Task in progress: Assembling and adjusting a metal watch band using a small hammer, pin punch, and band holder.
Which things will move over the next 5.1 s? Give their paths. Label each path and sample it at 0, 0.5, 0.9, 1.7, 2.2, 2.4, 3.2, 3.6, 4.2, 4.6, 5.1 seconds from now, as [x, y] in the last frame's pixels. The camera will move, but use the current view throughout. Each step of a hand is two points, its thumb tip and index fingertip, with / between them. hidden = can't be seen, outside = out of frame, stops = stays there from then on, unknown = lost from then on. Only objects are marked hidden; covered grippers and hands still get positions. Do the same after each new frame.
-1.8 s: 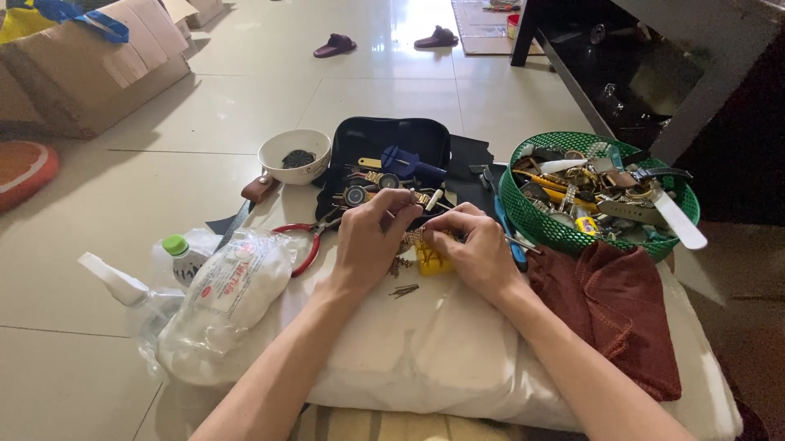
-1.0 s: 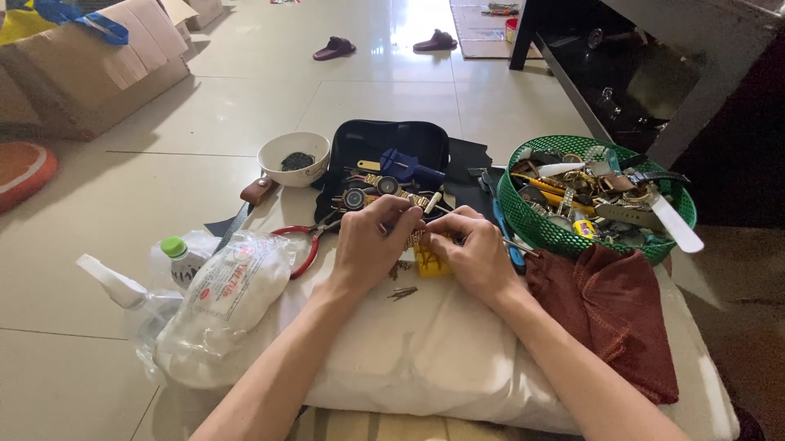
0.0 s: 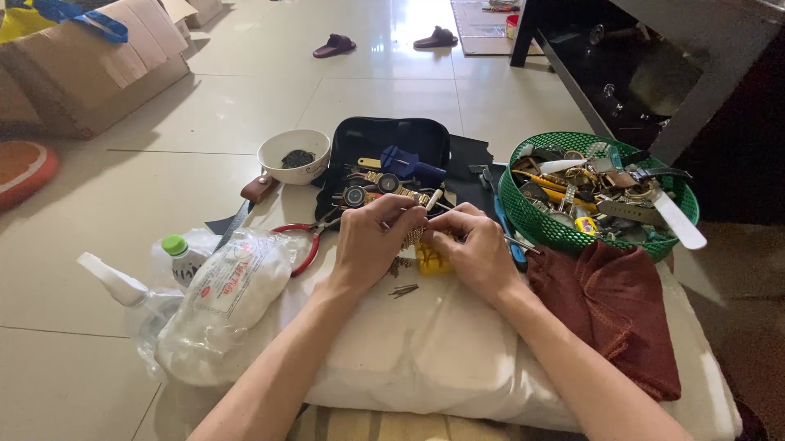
small metal watch hammer: [435, 200] [435, 200] [435, 200] [459, 194] [467, 185] [466, 188] [469, 188] [464, 198] [445, 225] stops
thin metal pin punch: [417, 207] [418, 208] [419, 208] [423, 210] [425, 211] [425, 212] [425, 212] [424, 214] [411, 205] [404, 198] [400, 197]
right hand: [432, 236]/[424, 225] [433, 239]/[423, 228] [437, 236]/[429, 225] [491, 208]/[484, 198] [501, 199]/[494, 189] [502, 199]/[494, 189] [505, 200]/[496, 190] [492, 207]/[486, 198] [461, 229]/[458, 222] [421, 229]/[420, 224] [422, 226]/[420, 224]

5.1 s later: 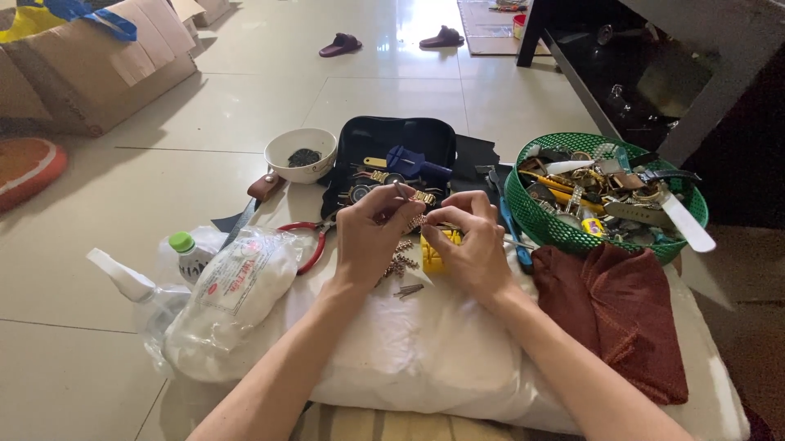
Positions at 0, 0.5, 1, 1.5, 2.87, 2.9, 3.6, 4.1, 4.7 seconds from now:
metal link watch band: [404, 247] [395, 259] [399, 252] [402, 250] [404, 248] [404, 247] [418, 231] [415, 238] [406, 258]
thin metal pin punch: [405, 196] [384, 182] [395, 189] [407, 197] [399, 201] [399, 201] hidden hidden hidden
left hand: [423, 207]/[414, 194] [408, 194]/[398, 183] [416, 204]/[404, 194] [425, 213]/[416, 200] [423, 207]/[414, 203] [424, 209]/[415, 204] [429, 206]/[428, 200] [429, 210]/[428, 204] [433, 215]/[433, 212]
right hand: [426, 225]/[425, 223] [428, 251]/[426, 246] [420, 287]/[407, 285] [426, 233]/[431, 215] [424, 231]/[425, 227] [425, 229]/[426, 226] [438, 226]/[434, 221] stops

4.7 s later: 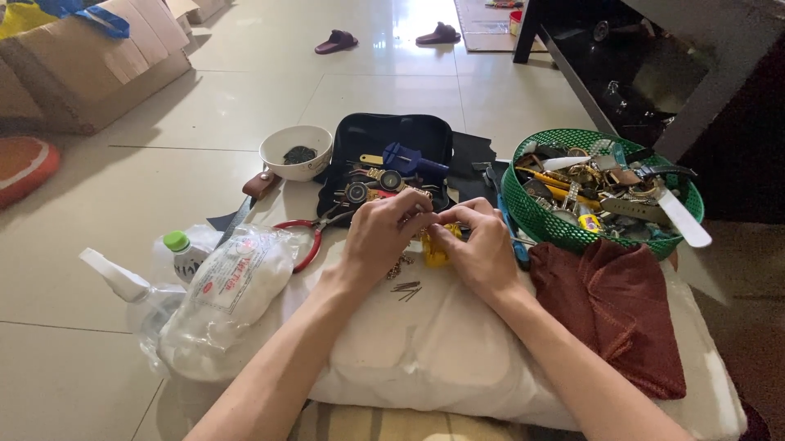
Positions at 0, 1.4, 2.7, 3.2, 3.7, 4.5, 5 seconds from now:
small metal watch hammer: hidden hidden hidden hidden [461, 222] [475, 179] [478, 173]
metal link watch band: [405, 256] [413, 234] [414, 237] [419, 233] [416, 241] [413, 249] [414, 250]
left hand: [432, 213]/[432, 210] [424, 195]/[423, 189] [431, 201]/[430, 196] [431, 209]/[432, 203] [431, 212]/[435, 204] [433, 213]/[437, 205] [435, 212]/[436, 199]
right hand: [436, 227]/[433, 219] [437, 224]/[433, 218] [436, 225]/[431, 220] [439, 231]/[433, 221] [482, 230]/[476, 223] [508, 192]/[499, 183] [510, 188]/[503, 176]

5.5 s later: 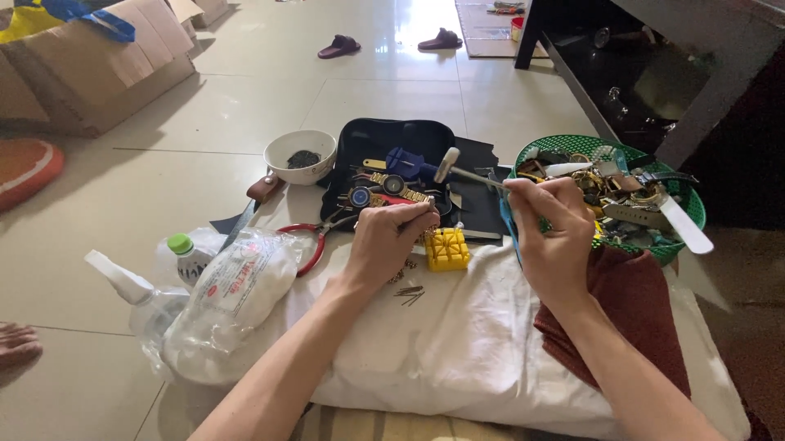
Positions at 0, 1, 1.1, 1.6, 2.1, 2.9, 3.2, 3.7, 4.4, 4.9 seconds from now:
small metal watch hammer: [478, 179] [455, 226] [462, 230] stops
thin metal pin punch: [433, 205] [417, 194] [413, 189] [404, 187] [401, 189] [404, 192] [410, 195] [400, 188] hidden hidden
left hand: [434, 216]/[437, 203] [432, 216]/[428, 202] [426, 208]/[423, 197] [420, 202]/[416, 191] [421, 204]/[414, 192] [422, 208]/[416, 196] [428, 213]/[424, 203] [417, 201]/[408, 195] [433, 214]/[426, 206] [415, 197]/[410, 198]
right hand: [511, 198]/[504, 185] [467, 227]/[463, 217] [456, 229]/[453, 221] [431, 229]/[429, 225] [421, 223]/[422, 220] [432, 236]/[428, 226] [426, 230]/[427, 227] [432, 233]/[432, 227] [420, 234]/[428, 229] [431, 228]/[430, 224]

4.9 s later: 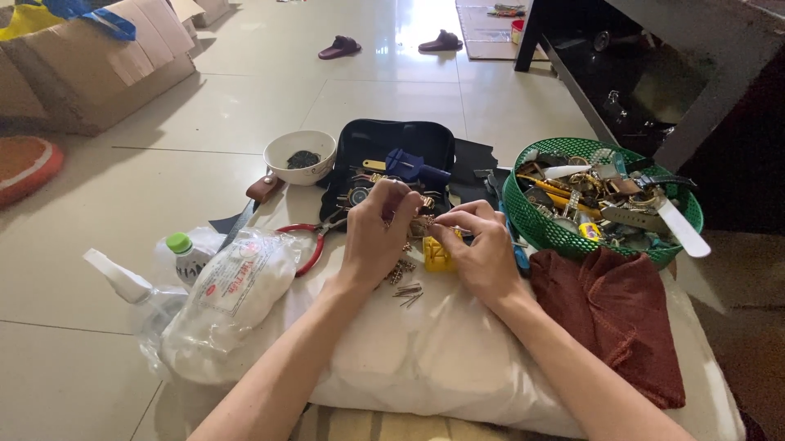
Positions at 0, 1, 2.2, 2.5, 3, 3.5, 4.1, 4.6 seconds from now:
left hand: [416, 197]/[411, 199] [426, 205]/[431, 200] [424, 211]/[424, 205] [421, 209]/[426, 203] [417, 204]/[426, 203] [421, 205]/[429, 202] [415, 206]/[425, 202] [412, 209]/[424, 209]

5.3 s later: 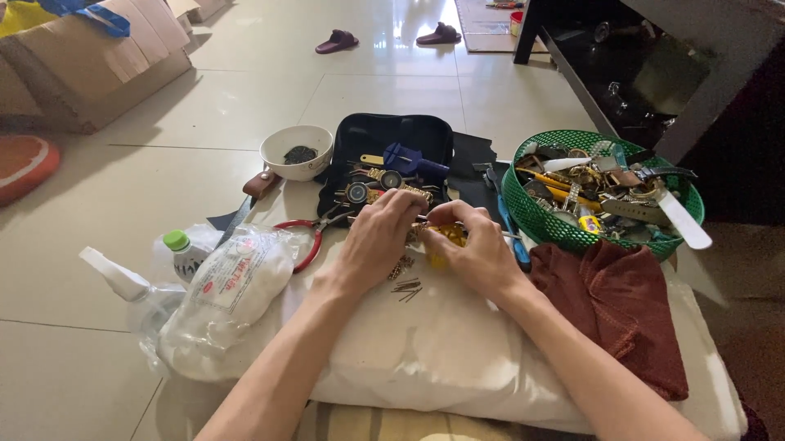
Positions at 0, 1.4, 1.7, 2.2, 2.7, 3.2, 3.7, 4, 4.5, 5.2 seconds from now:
small metal watch hammer: hidden hidden hidden [457, 224] [460, 186] [455, 188] [454, 192] [462, 183] [461, 181] [452, 179]
right hand: [427, 240]/[428, 218] [430, 228]/[424, 219] [435, 233]/[428, 223] [479, 233]/[471, 223] [488, 203]/[478, 190] [488, 199]/[478, 192] [490, 202]/[478, 192] [499, 194]/[488, 184] [497, 189]/[485, 181] [490, 187]/[478, 183]

